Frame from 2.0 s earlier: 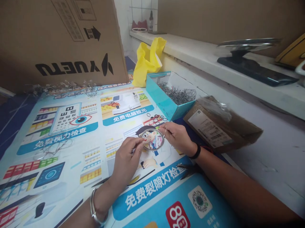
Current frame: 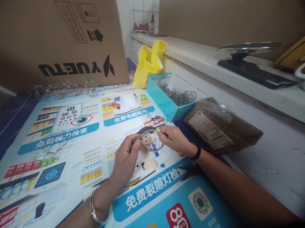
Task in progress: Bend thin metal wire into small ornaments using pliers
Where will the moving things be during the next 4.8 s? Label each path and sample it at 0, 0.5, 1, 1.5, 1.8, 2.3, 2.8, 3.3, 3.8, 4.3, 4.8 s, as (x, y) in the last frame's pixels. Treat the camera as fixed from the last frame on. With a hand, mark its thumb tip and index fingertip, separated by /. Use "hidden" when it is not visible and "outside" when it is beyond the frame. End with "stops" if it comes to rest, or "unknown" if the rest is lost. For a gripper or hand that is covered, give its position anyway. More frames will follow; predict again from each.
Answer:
left hand: (139, 140)/(141, 136) (137, 139)/(138, 135) (137, 139)/(138, 134) (137, 139)/(138, 134) (137, 139)/(138, 135) (137, 139)/(138, 135) (137, 139)/(138, 135) (137, 139)/(138, 135) (137, 139)/(138, 135) (139, 140)/(138, 135) (146, 147)/(148, 145)
right hand: (159, 133)/(166, 139) (157, 133)/(163, 139) (157, 133)/(161, 139) (157, 133)/(161, 139) (158, 133)/(162, 139) (158, 134)/(162, 139) (158, 134)/(163, 139) (158, 134)/(163, 139) (159, 134)/(163, 140) (157, 134)/(164, 139) (155, 137)/(162, 144)

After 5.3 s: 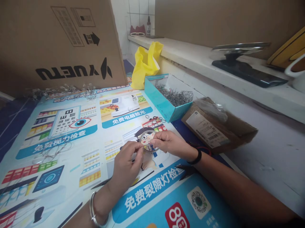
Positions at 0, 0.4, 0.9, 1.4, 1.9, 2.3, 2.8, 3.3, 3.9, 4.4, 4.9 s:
left hand: (142, 149)/(145, 149) (145, 152)/(149, 154) (144, 151)/(147, 152) (142, 148)/(145, 150) (141, 146)/(142, 144) (137, 142)/(137, 141) (137, 142)/(138, 141) (138, 142)/(138, 142) stops
right hand: (150, 142)/(158, 147) (147, 156)/(151, 154) (149, 150)/(153, 151) (155, 141)/(158, 145) (159, 131)/(164, 140) (157, 130)/(162, 137) (155, 131)/(159, 135) (154, 131)/(156, 134) (154, 132)/(159, 137) (157, 140)/(166, 143) (156, 138)/(165, 141)

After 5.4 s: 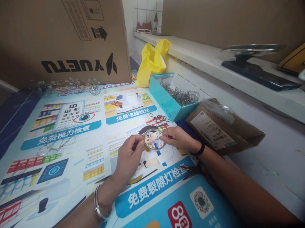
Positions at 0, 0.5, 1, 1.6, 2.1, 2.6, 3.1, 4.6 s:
left hand: (143, 141)/(144, 142) (143, 141)/(144, 142) (143, 141)/(144, 142) (151, 147)/(153, 145) (151, 149)/(156, 145) (150, 149)/(154, 149) (147, 145)/(151, 147) (143, 141)/(144, 137)
right hand: (160, 137)/(170, 140) (161, 138)/(170, 141) (160, 138)/(169, 141) (160, 138)/(168, 143) (156, 143)/(164, 148) (155, 151)/(159, 149) (161, 141)/(164, 146) (163, 141)/(172, 144)

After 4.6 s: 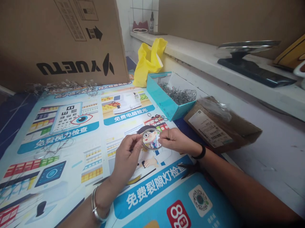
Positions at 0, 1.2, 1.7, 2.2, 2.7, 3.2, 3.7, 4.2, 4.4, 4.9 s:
right hand: (161, 141)/(170, 143) (158, 141)/(168, 144) (159, 142)/(167, 144) (157, 142)/(167, 145) (156, 141)/(165, 145) (155, 140)/(162, 144) (154, 141)/(161, 144) (153, 141)/(162, 146) (153, 141)/(162, 146) (154, 138)/(162, 144)

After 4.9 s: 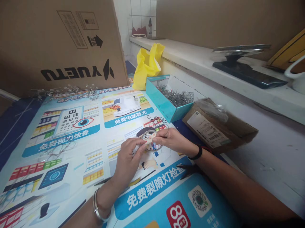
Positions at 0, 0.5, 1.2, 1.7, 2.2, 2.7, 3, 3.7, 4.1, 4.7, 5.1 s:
left hand: (144, 145)/(146, 143) (145, 147)/(147, 145) (142, 146)/(147, 146) (136, 141)/(139, 142) (137, 143)/(140, 143) (136, 141)/(135, 136) (136, 141)/(136, 137) (136, 140)/(135, 136) (131, 137)/(132, 137) (119, 161)/(133, 158) (58, 199)/(84, 175)
right hand: (152, 139)/(161, 145) (151, 139)/(160, 147) (159, 130)/(159, 139) (162, 130)/(161, 140) (159, 133)/(162, 140) (159, 133)/(159, 141) (159, 133)/(158, 141) (159, 134)/(159, 142) (158, 135)/(157, 144) (146, 144)/(144, 149) (161, 181)/(159, 178)

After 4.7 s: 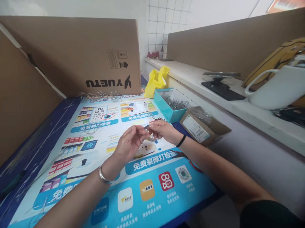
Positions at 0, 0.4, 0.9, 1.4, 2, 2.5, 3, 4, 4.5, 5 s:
yellow-handled pliers: (137, 156) (137, 156) (125, 150) (132, 139) stops
left hand: (136, 126)/(142, 128) (111, 135)/(119, 132) (104, 138)/(111, 138) (108, 142)/(113, 139) (114, 147)/(120, 148) stops
right hand: (149, 126)/(148, 131) (156, 150)/(156, 151) (130, 153)/(125, 146) (132, 142)/(131, 142) (129, 145)/(127, 145) (129, 145)/(128, 144) stops

